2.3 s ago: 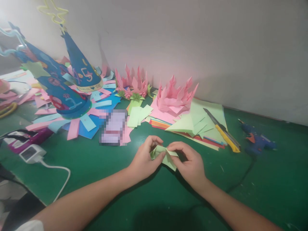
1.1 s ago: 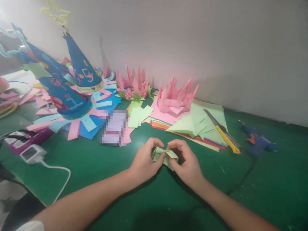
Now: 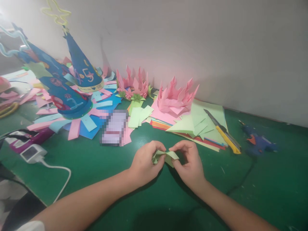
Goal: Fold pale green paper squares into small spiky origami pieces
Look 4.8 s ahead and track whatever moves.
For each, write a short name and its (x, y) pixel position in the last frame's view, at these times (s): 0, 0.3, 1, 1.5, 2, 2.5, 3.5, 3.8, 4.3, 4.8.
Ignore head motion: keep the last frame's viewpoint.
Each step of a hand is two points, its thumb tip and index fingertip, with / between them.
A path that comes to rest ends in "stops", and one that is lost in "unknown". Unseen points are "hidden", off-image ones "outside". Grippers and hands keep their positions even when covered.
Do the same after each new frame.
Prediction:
pale green folded paper: (167, 157) (167, 156) (160, 147) stops
left hand: (161, 155)/(163, 151) (160, 155)/(163, 151) (159, 143)/(154, 139) (155, 142)/(151, 139) (163, 147)/(155, 137) (164, 148)/(155, 137) (165, 145)/(155, 138) (164, 147)/(155, 137) (164, 149)/(158, 139) (164, 149)/(159, 140)
right hand: (172, 153)/(176, 148) (171, 154)/(175, 144) (168, 155)/(170, 149) (164, 155)/(165, 146) (170, 149)/(168, 149) (170, 152)/(164, 151) (171, 152)/(164, 151) (171, 152)/(164, 152) (170, 152)/(163, 150) (168, 153)/(162, 152)

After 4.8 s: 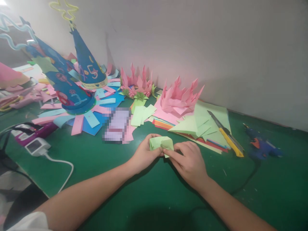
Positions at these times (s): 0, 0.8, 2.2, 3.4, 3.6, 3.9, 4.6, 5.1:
left hand: (167, 148)/(162, 139) (167, 147)/(162, 139) (163, 147)/(160, 138) (161, 146)/(161, 138) (161, 147)/(161, 138) (162, 144)/(159, 135) (166, 150)/(160, 137) (168, 148)/(161, 138)
right hand: (170, 152)/(164, 151) (169, 153)/(164, 152) (168, 154)/(166, 153) (172, 151)/(168, 153) (172, 152)/(167, 153) (176, 150)/(176, 137) (168, 151)/(166, 147) (169, 150)/(166, 147)

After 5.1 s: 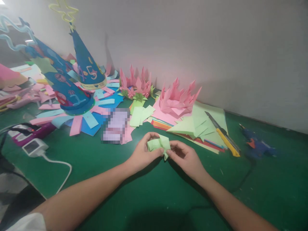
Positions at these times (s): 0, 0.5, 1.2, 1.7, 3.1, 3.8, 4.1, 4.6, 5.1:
pale green folded paper: (160, 145) (160, 154) (161, 156) (163, 154) (165, 157) (164, 156) (164, 157) (168, 154) (170, 152)
left hand: (167, 149)/(159, 138) (164, 142)/(160, 143) (164, 143)/(159, 146) (163, 142)/(161, 143) (165, 145)/(160, 147) (163, 145)/(157, 149) (164, 145)/(156, 149) (166, 147)/(162, 144) (165, 144)/(162, 146)
right hand: (167, 150)/(164, 147) (169, 150)/(165, 145) (170, 149)/(167, 143) (172, 147)/(169, 141) (171, 146)/(173, 149) (171, 146)/(172, 149) (172, 146)/(172, 150) (174, 142)/(171, 143) (176, 141)/(174, 141)

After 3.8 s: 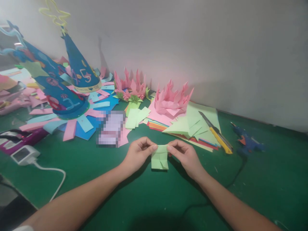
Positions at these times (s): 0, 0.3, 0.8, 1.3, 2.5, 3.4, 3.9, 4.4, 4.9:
pale green folded paper: (160, 157) (160, 158) (164, 155) (165, 152) (159, 158) (165, 163) (165, 164) (164, 165) (164, 167)
left hand: (159, 146)/(153, 150) (159, 146)/(152, 150) (161, 148)/(158, 145) (161, 145)/(158, 147) (159, 146)/(154, 151) (166, 155)/(161, 152) (163, 153)/(158, 155) (163, 155)/(157, 156) (162, 155)/(157, 157)
right hand: (167, 146)/(167, 149) (167, 146)/(168, 150) (169, 143)/(167, 143) (171, 141)/(169, 141) (171, 141)/(171, 144) (164, 150)/(165, 152) stops

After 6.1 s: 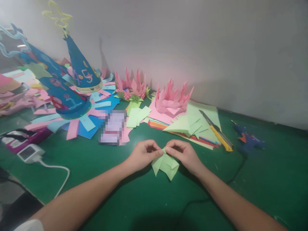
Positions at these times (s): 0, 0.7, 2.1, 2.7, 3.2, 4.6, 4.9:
pale green folded paper: (166, 164) (165, 164) (161, 151) (162, 150) (161, 151) (162, 154) (162, 154)
left hand: (165, 152)/(159, 154) (165, 154)/(160, 154) (159, 146)/(159, 142) (159, 149)/(160, 141) (158, 146)/(160, 142) (160, 150)/(162, 138) (159, 150)/(162, 139)
right hand: (165, 148)/(166, 152) (164, 149)/(165, 151) (167, 156)/(163, 149) (164, 148)/(165, 146) stops

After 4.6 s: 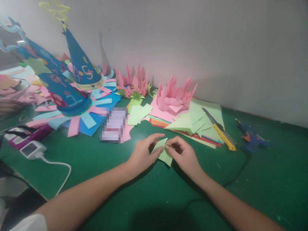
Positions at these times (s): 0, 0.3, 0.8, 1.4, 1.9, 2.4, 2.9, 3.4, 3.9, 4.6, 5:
pale green folded paper: (163, 153) (163, 153) (162, 152) (164, 148) (170, 149) (165, 154) (165, 155) (166, 154) (167, 152) stops
left hand: (162, 148)/(164, 136) (161, 148)/(163, 137) (160, 147)/(160, 137) (159, 148)/(160, 142) (167, 152)/(166, 142) (163, 147)/(162, 147) (162, 148)/(163, 149) (164, 141)/(166, 149) (167, 152)/(163, 137) (166, 148)/(160, 135) (162, 150)/(160, 137)
right hand: (166, 145)/(168, 148) (165, 145)/(167, 148) (164, 147)/(164, 144) (166, 150)/(166, 145) (168, 148)/(166, 144) (168, 148)/(166, 144) (169, 149)/(165, 148) (169, 149)/(167, 145) (168, 145)/(165, 141) (166, 147)/(167, 140) (168, 151)/(165, 146)

